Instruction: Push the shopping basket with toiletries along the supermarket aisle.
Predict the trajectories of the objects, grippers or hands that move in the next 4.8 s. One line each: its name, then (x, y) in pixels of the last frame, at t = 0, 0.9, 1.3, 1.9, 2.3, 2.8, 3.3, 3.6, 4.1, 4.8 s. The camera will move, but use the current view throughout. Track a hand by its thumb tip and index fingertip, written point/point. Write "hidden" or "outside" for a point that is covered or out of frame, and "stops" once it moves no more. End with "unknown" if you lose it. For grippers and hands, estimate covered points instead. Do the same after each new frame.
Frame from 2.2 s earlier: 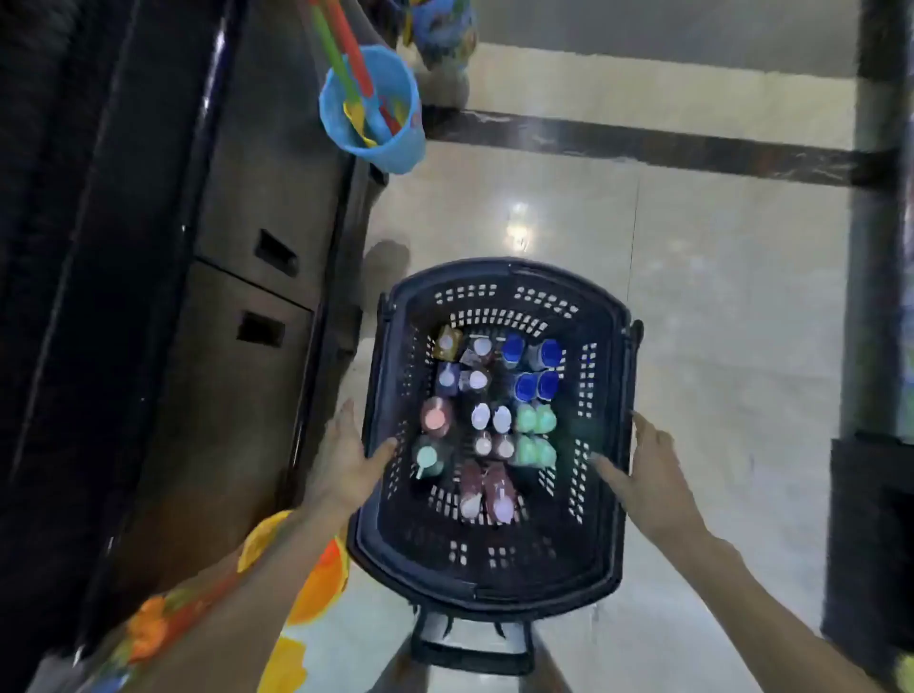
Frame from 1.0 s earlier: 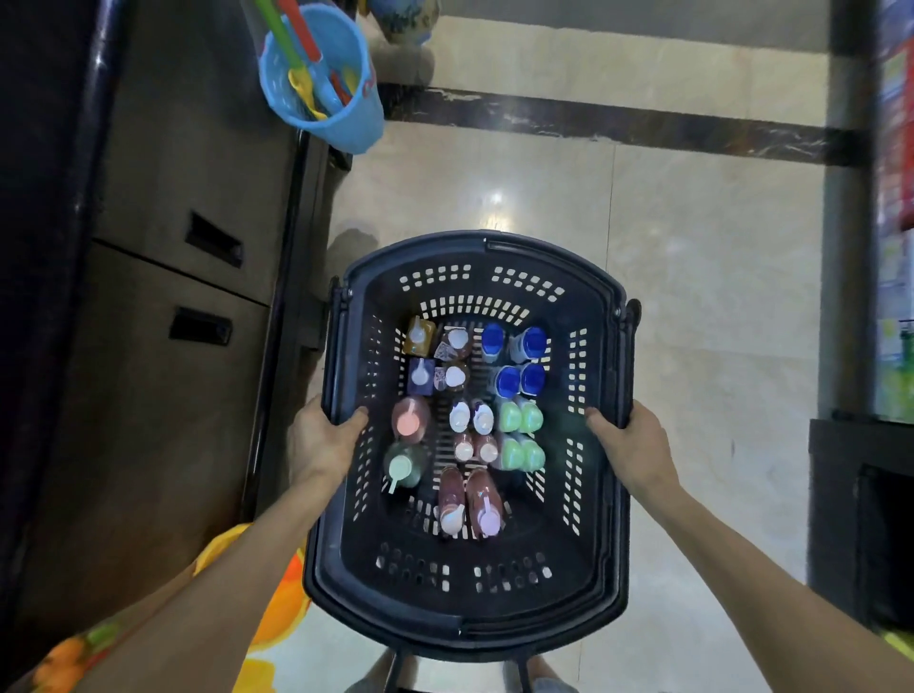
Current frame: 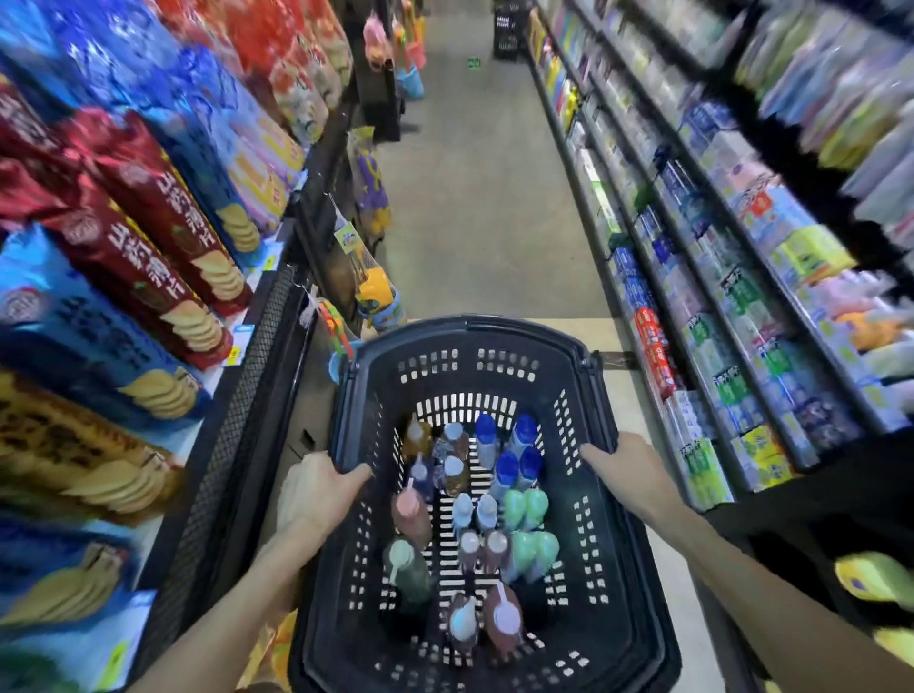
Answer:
black plastic shopping basket: (478, 514) (506, 437) (492, 317) (490, 194) (495, 137) (485, 78) (487, 36) (496, 24) (506, 7) outside
clear pink bottle with peach pump: (411, 514) (443, 460) (441, 335) (453, 215) (463, 158) (460, 92) (466, 53) (476, 38) (489, 19) (506, 5)
green pump bottle: (408, 570) (441, 510) (437, 366) (452, 229) (463, 167) (457, 97) (465, 54) (476, 39) (487, 19) (505, 5)
reddish-pink bottle with white pump: (461, 622) (493, 542) (477, 387) (482, 239) (489, 171) (476, 102) (482, 55) (492, 41) (500, 21) (519, 5)
pink bottle with light pink pump: (503, 616) (534, 540) (508, 388) (505, 239) (509, 171) (492, 103) (494, 56) (504, 41) (512, 23) (528, 6)
square amber pump bottle: (417, 437) (450, 387) (449, 279) (457, 173) (465, 124) (463, 64) (468, 29) (477, 16) outside outside
square navy blue pump bottle: (420, 477) (456, 422) (452, 301) (459, 185) (468, 132) (465, 70) (470, 33) (480, 19) (491, 1) outside
left hand: (367, 467)/(339, 490) (405, 402)/(373, 414) (411, 293)/(387, 304) (431, 184)/(411, 191) (442, 133)/(425, 144) (443, 75)/(429, 86) (451, 37)/(442, 38) (463, 22)/(453, 28) (476, 5)/(468, 6) outside
right hand: (585, 449)/(597, 467) (612, 398)/(620, 419) (582, 296)/(592, 310) (557, 182)/(565, 194) (547, 123)/(557, 133) (533, 62)/(544, 77) (525, 33)/(530, 36) (531, 20)/(536, 24) (539, 6)/(545, 10) outside

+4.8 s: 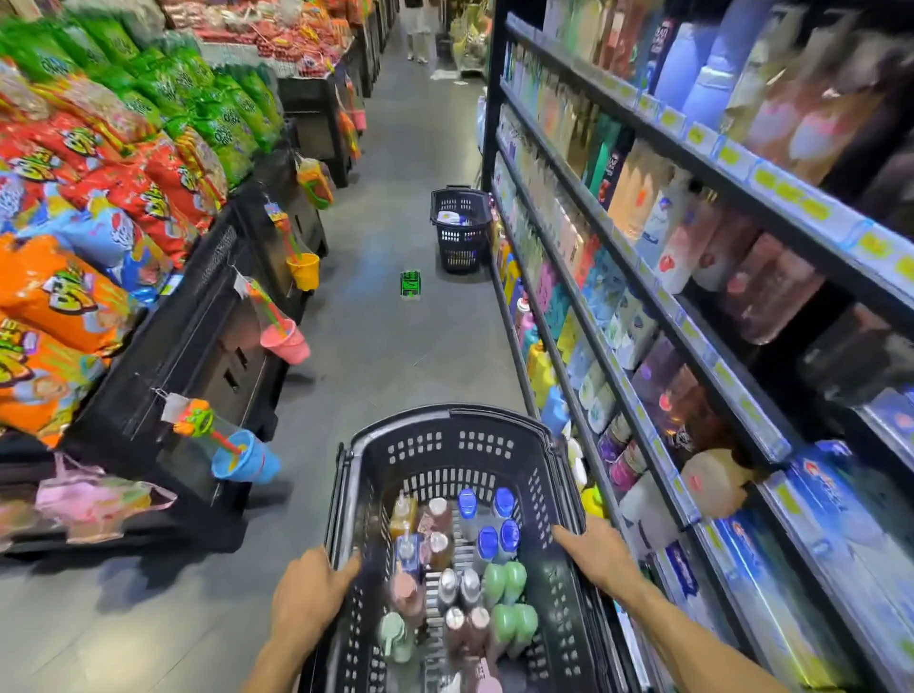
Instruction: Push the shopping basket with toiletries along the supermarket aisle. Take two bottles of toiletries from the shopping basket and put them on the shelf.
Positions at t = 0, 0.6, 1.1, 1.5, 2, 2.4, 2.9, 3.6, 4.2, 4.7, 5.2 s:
black plastic shopping basket: (457, 566) (478, 430) (488, 414) (493, 450) (498, 464) (506, 468) (515, 470) (510, 449) stops
clear pink bottle with peach pump: (407, 596) (441, 456) (475, 410) (485, 432) (489, 443) (493, 446) (501, 448) (504, 432) (508, 438) (508, 438) (504, 457)
green pump bottle: (398, 647) (434, 509) (459, 461) (469, 480) (475, 488) (475, 489) (483, 490) (485, 474) stops
reddish-pink bottle with white pump: (450, 684) (476, 500) (486, 428) (490, 456) (495, 466) (500, 470) (510, 472) (514, 450) (515, 468) (515, 483) (515, 483)
pink bottle with light pink pump: (487, 680) (496, 563) (501, 504) (505, 522) (511, 529) (518, 533) (527, 534) (526, 512) stops
square amber pump bottle: (404, 516) (433, 430) (450, 412) (460, 438) (465, 447) (470, 449) (477, 451) (480, 439) stops
square navy blue pump bottle: (408, 553) (445, 409) (461, 380) (468, 412) (472, 424) (476, 426) (485, 427) (490, 410) hidden hidden hidden
left hand: (361, 553)/(327, 584) (415, 405)/(394, 424) (443, 396)/(428, 407) (451, 427)/(441, 438) (457, 443)/(447, 452) (464, 445)/(453, 453) (473, 446)/(462, 454) (470, 430)/(466, 422) (493, 420)/(497, 413) (496, 450)/(492, 448) (501, 469)/(490, 462)
right hand: (553, 530)/(576, 549) (544, 400)/(550, 407) (540, 391)/(547, 396) (537, 424)/(543, 428) (538, 434)/(543, 435) (546, 438)/(553, 445) (555, 438)/(566, 447) (543, 429)/(552, 425) (502, 431)/(520, 428) (488, 459)/(503, 460) (483, 476)/(497, 476)

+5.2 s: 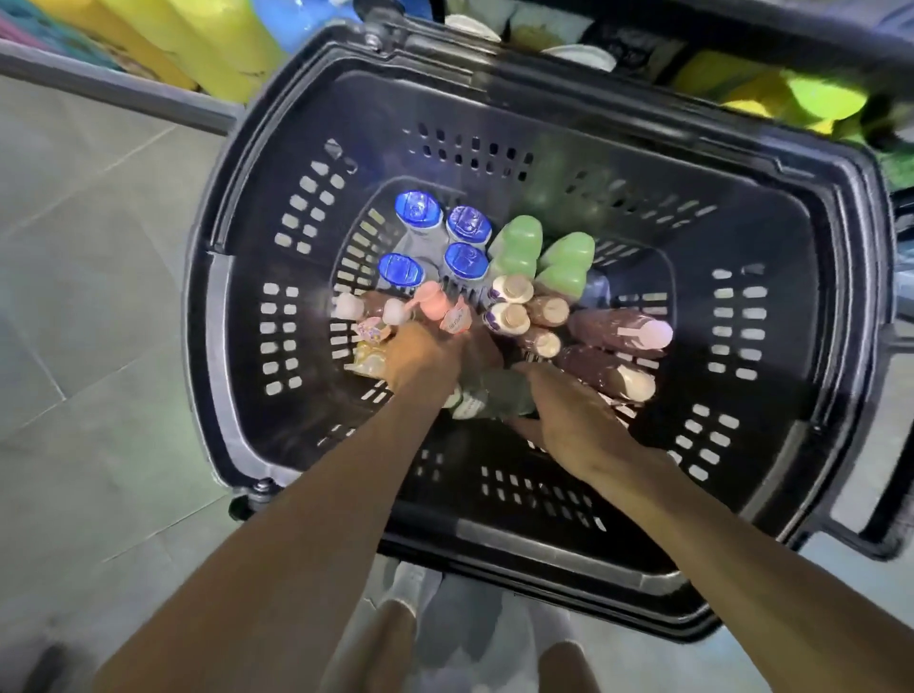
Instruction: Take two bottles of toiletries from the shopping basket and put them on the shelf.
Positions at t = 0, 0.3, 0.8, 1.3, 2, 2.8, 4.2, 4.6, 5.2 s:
clear pink bottle with peach pump: (454, 321) (451, 315) (450, 322) (466, 338) (474, 341) hidden hidden hidden hidden
green pump bottle: (494, 394) (472, 395) (475, 402) (549, 415) (610, 422) hidden hidden hidden hidden
left hand: (470, 332)/(433, 343) (469, 331)/(427, 332) (468, 328)/(425, 333) (473, 337)/(432, 328) (495, 355)/(464, 333) unknown
right hand: (504, 422)/(507, 372) (485, 414)/(479, 358) (494, 427)/(472, 364) (531, 458)/(545, 392) (597, 464)/(619, 385) unknown

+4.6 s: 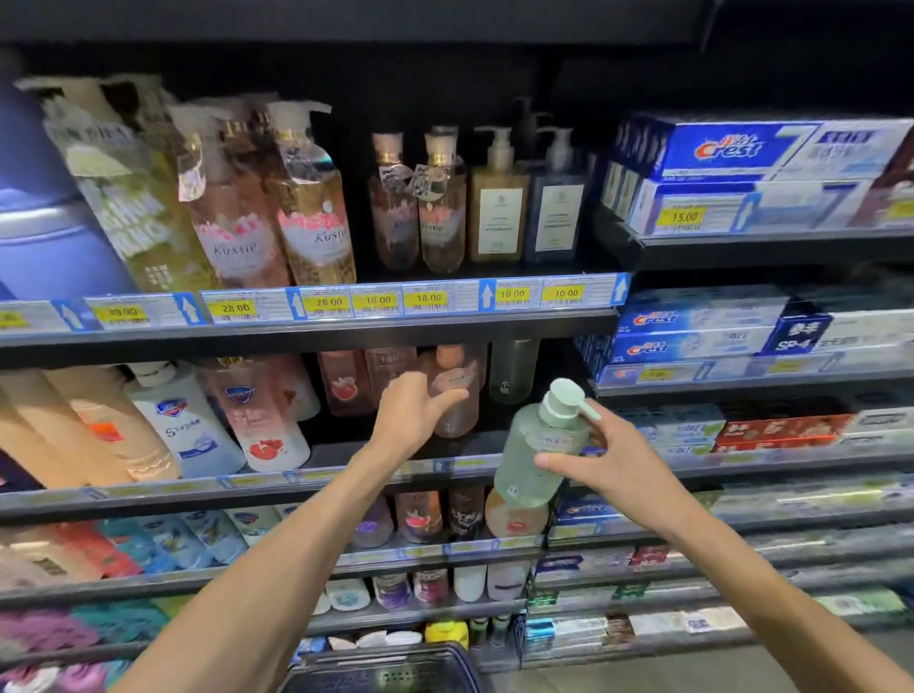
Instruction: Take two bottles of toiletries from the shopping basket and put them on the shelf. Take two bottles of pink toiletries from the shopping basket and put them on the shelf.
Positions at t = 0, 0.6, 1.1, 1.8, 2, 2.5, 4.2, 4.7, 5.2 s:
clear pink bottle with peach pump: (453, 391) (460, 384) (463, 384) (461, 374) stops
green pump bottle: (540, 449) (522, 399) (522, 399) (527, 396) (529, 389) stops
left hand: (465, 390)/(423, 407) (443, 379)/(434, 388) (442, 386)/(435, 400) (449, 388)/(429, 405) (439, 444)/(424, 396) (388, 631)/(388, 578) outside outside outside
right hand: (537, 462)/(543, 409) (511, 403)/(528, 381) (520, 395)/(536, 378) (517, 419)/(558, 363) (525, 445)/(562, 370) (451, 623)/(456, 549) unknown

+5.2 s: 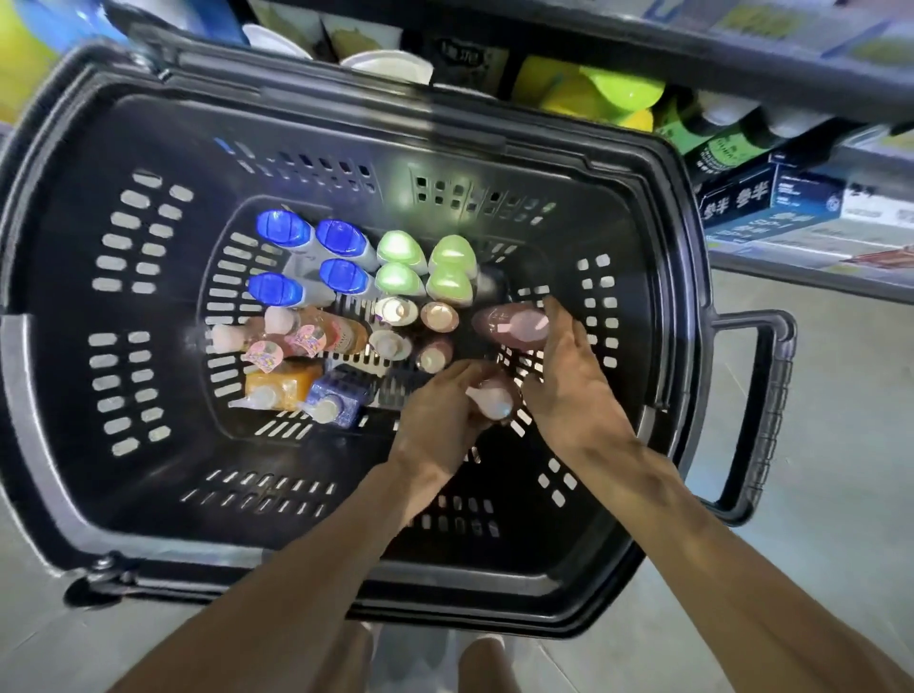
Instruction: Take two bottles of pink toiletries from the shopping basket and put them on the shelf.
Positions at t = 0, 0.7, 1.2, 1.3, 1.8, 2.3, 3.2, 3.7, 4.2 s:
reddish-pink bottle with white pump: (488, 396) (397, 407) (396, 396) (398, 394) (278, 445) hidden hidden hidden hidden
pink bottle with light pink pump: (513, 324) (500, 334) (515, 344) (523, 349) (894, 299) hidden hidden hidden hidden
left hand: (496, 415)/(501, 368) (412, 437)/(406, 378) (414, 435)/(398, 367) (413, 443)/(394, 386) unknown
right hand: (533, 368)/(554, 302) (491, 348)/(515, 303) (484, 357)/(513, 328) (489, 367)/(524, 333) unknown

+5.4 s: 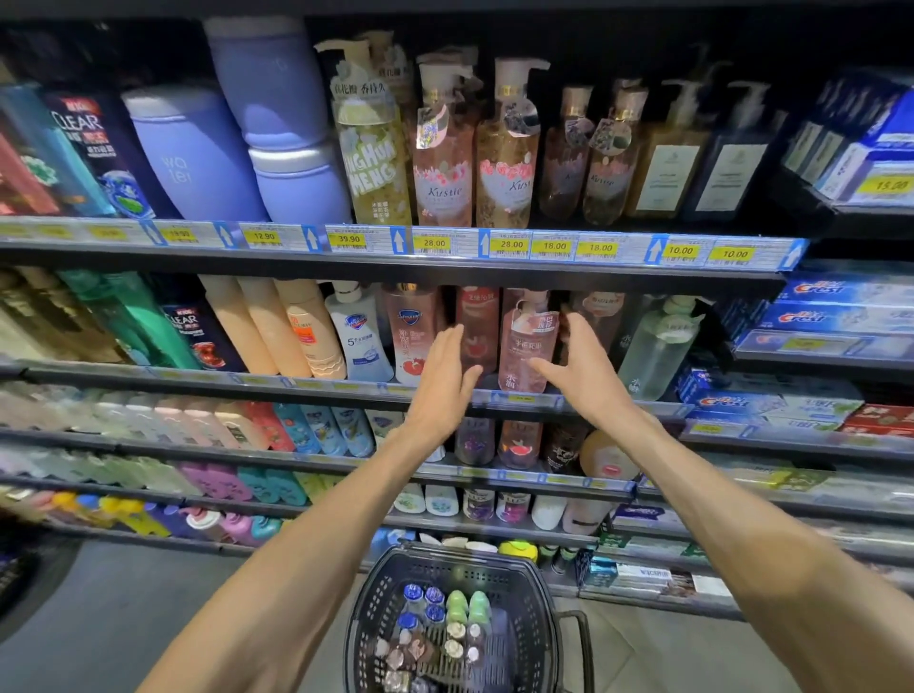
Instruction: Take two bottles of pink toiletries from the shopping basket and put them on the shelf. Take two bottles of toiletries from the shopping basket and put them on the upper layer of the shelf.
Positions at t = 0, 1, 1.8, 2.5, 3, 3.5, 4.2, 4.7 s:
square amber pump bottle: (397, 680) (397, 680) (397, 680) (397, 680) (402, 668) (404, 659) (406, 600) (408, 515)
square navy blue pump bottle: (424, 684) (424, 684) (424, 684) (424, 684) (420, 684) (426, 677) (453, 617) (475, 523)
left hand: (475, 366)/(458, 330) (377, 612)/(386, 589) (390, 686)/(402, 662) (392, 686)/(402, 659) (397, 671)/(396, 636) (404, 664)/(403, 637) (417, 612)/(410, 584) (412, 521)/(410, 485)
right hand: (530, 360)/(555, 324) (438, 595)/(447, 558) outside/(426, 668) outside/(430, 672) outside/(423, 671) outside/(426, 671) (451, 628)/(458, 602) (478, 533)/(488, 500)

